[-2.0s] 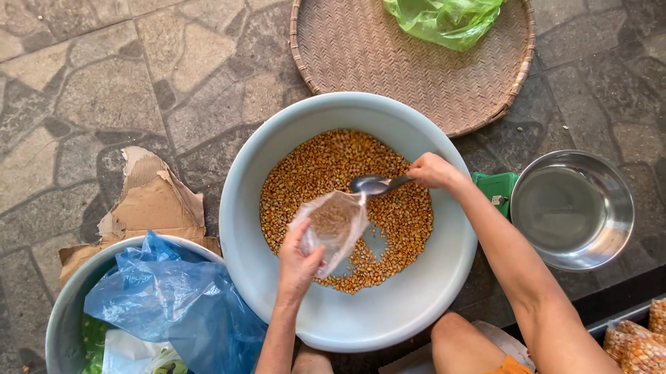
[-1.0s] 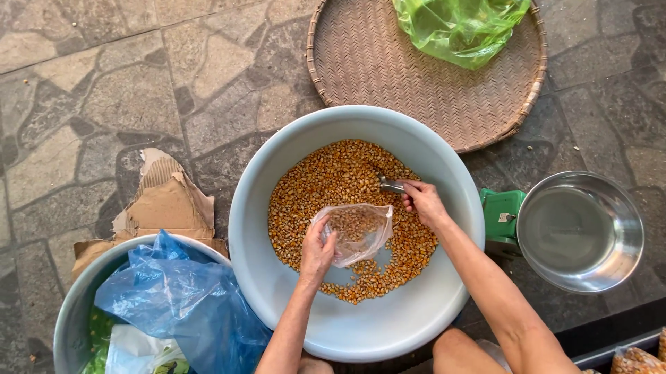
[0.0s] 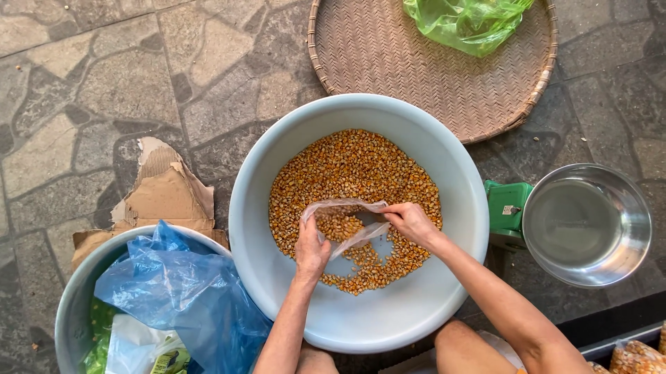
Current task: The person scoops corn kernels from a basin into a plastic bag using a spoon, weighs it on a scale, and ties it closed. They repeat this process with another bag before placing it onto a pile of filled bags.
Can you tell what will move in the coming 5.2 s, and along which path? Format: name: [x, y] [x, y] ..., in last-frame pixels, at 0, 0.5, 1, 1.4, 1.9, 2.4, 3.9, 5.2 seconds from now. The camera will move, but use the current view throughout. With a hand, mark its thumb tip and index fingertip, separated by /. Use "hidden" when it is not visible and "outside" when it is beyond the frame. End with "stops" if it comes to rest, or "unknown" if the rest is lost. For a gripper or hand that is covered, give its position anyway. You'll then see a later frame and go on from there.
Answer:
metal spoon: [371, 217] [383, 192] [388, 174] [376, 176] [364, 226] [358, 215] [369, 202] [386, 124]
right hand: [386, 215]/[380, 212] [414, 203]/[406, 193] [403, 183]/[396, 173] [405, 183]/[394, 177] [388, 223]/[376, 220] [380, 219]/[371, 210] [398, 203]/[384, 197] [408, 151]/[400, 137]

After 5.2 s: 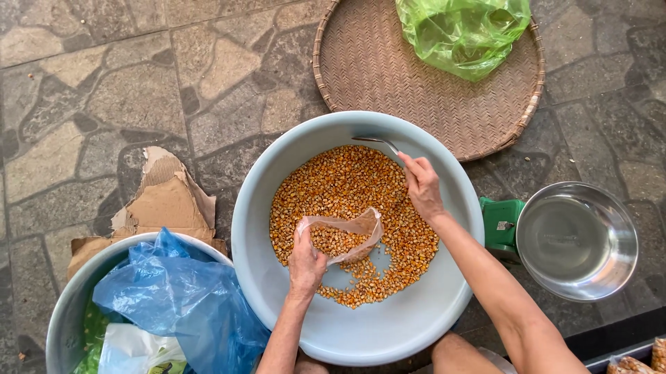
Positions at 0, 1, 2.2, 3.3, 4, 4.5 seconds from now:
metal spoon: [383, 142] [369, 204] [344, 211] [381, 184] [405, 170] [346, 211]
clear plastic bag of corn: [340, 237] [341, 237] [328, 224] [336, 219] [348, 207] [331, 208]
left hand: [317, 252]/[305, 218] [317, 249]/[307, 215] [313, 238]/[290, 208] [320, 236]/[297, 205] [342, 229]/[310, 189] [319, 233]/[293, 201]
right hand: [403, 168]/[397, 155] [398, 207]/[386, 202] [365, 211]/[354, 205] [401, 193]/[394, 185] [444, 184]/[431, 174] [373, 206]/[361, 202]

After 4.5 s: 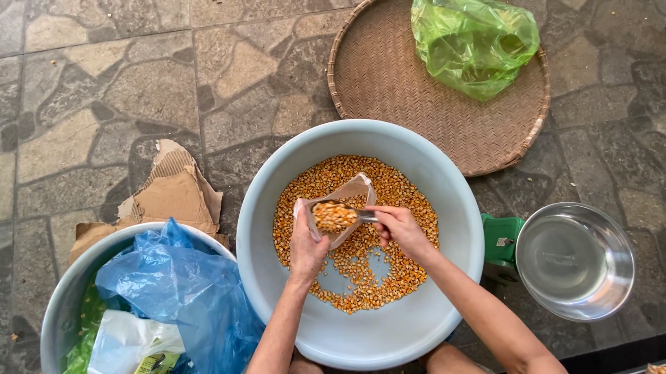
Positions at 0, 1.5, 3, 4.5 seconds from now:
metal spoon: [352, 216] [379, 250] [376, 219] [408, 198]
right hand: [378, 213]/[366, 208] [402, 237]/[398, 243] [395, 209]/[386, 203] [435, 210]/[425, 203]

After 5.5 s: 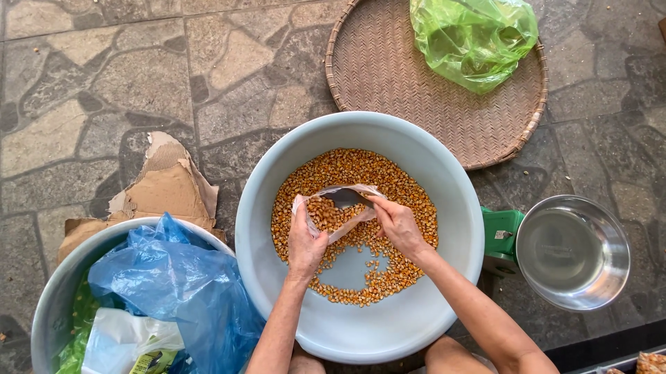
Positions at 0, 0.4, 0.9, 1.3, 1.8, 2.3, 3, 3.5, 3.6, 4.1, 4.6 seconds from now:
metal spoon: [352, 197] [388, 230] [398, 239] [408, 215] [389, 206] [356, 206] [382, 219] [407, 255] [410, 247] [347, 215] [363, 190]
clear plastic bag of corn: [336, 214] [333, 207] [337, 208] [338, 208] [333, 209] [331, 210] [333, 217] [337, 223] [337, 223] [343, 223] [350, 239]
left hand: [322, 232]/[300, 196] [321, 231]/[299, 197] [323, 231]/[301, 198] [324, 231]/[301, 197] [321, 231]/[300, 196] [322, 232]/[300, 197] [318, 228]/[305, 213] [315, 243]/[311, 232] [311, 241]/[309, 232] [308, 233]/[304, 215] [304, 224]/[301, 212]
right hand: [375, 207]/[367, 197] [424, 225]/[413, 223] [419, 244]/[409, 240] [428, 232]/[421, 223] [423, 217]/[410, 207] [371, 208]/[360, 202] [404, 227]/[398, 217] [439, 268]/[427, 268] [440, 267]/[429, 268] [386, 215]/[377, 216] [403, 203]/[394, 211]

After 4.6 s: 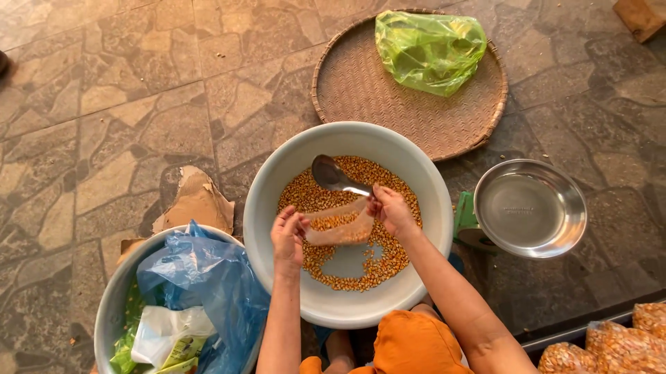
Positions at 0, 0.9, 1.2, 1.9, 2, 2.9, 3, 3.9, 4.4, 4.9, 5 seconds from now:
metal spoon: [341, 180] [369, 191] [360, 190] [356, 191] [386, 179] [353, 191] [347, 204] [403, 238] [440, 193] outside outside
clear plastic bag of corn: [338, 223] [342, 224] [339, 226] [333, 226] [333, 226] [334, 224] [334, 228] [328, 235] [409, 242] [615, 236] [617, 232]
left hand: [296, 216]/[294, 208] [304, 226]/[306, 215] [299, 223]/[300, 212] [289, 224]/[288, 212] [289, 223]/[287, 213] [293, 223]/[289, 213] [292, 223]/[289, 213] [347, 219]/[341, 209] [406, 223]/[406, 207] [619, 174]/[600, 149] [612, 168]/[594, 146]
right hand: [378, 185]/[372, 193] [393, 193]/[385, 198] [392, 188]/[382, 189] [380, 202]/[371, 196] [399, 192]/[394, 184] [385, 193]/[375, 191] [379, 201]/[368, 200] [442, 259]/[431, 249] [459, 241]/[444, 242] outside outside

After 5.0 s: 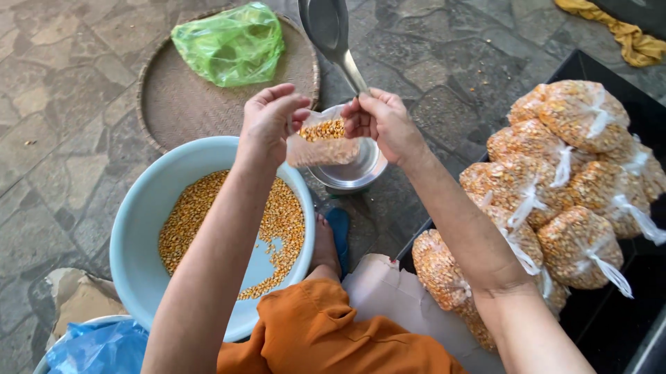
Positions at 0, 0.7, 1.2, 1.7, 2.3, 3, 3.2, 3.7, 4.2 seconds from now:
metal spoon: [337, 50] [395, 47] [386, 64] [378, 74] [366, 73] [337, 143] [303, 192] [281, 204] [276, 207]
clear plastic bag of corn: [324, 140] [351, 138] [352, 144] [352, 146] [353, 145] [347, 148] stops
left hand: [299, 96]/[291, 84] [313, 103]/[315, 99] [323, 119]/[325, 113] [338, 127]/[339, 120] [339, 126]/[341, 120] [297, 122]/[292, 109] [264, 116]/[252, 105] [256, 121]/[252, 115] [252, 127]/[248, 123]
right hand: [364, 91]/[354, 105] [407, 86]/[399, 97] [400, 99]/[390, 107] [395, 108]/[386, 116] [400, 110]/[388, 110] [387, 147]/[372, 140] [326, 188]/[317, 180] [292, 202]/[290, 200] [298, 204]/[291, 202]

